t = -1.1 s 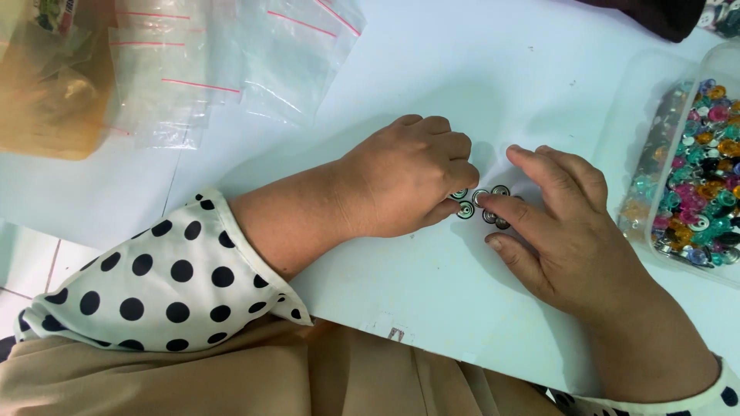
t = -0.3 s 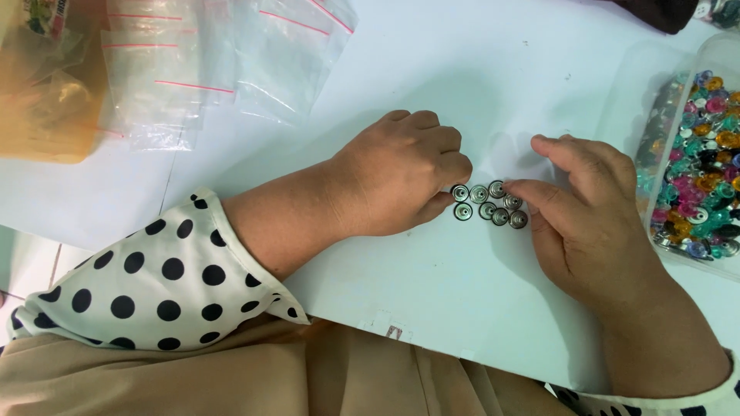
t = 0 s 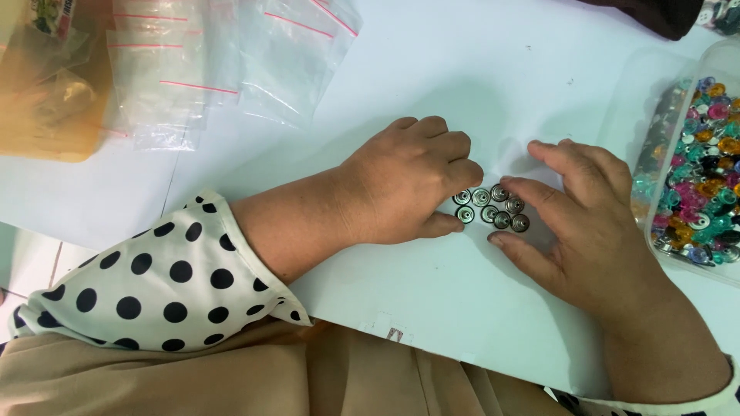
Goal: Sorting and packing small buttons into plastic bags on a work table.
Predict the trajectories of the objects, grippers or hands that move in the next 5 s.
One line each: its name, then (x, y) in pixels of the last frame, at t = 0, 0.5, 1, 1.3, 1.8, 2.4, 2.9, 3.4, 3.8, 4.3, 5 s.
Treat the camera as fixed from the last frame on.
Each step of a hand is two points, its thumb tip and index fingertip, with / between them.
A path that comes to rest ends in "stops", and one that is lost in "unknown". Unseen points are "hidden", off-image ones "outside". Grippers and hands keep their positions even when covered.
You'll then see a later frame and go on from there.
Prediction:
left hand: (452, 225)/(462, 182) (464, 220)/(472, 188) (464, 218)/(473, 190) (463, 216)/(474, 189) (460, 221)/(474, 187) (463, 214)/(484, 190) (439, 180)/(468, 192) (439, 187)/(462, 198) (437, 183)/(472, 193) (445, 185)/(480, 201) (451, 183)/(485, 200)
right hand: (495, 239)/(510, 184) (499, 225)/(507, 188) (501, 226)/(507, 196) (499, 227)/(507, 193) (541, 210)/(515, 210) (547, 200)/(520, 206) (566, 199)/(525, 201) (566, 203)/(525, 203) (564, 200)/(521, 199) (548, 206)/(501, 207) (544, 210)/(504, 206)

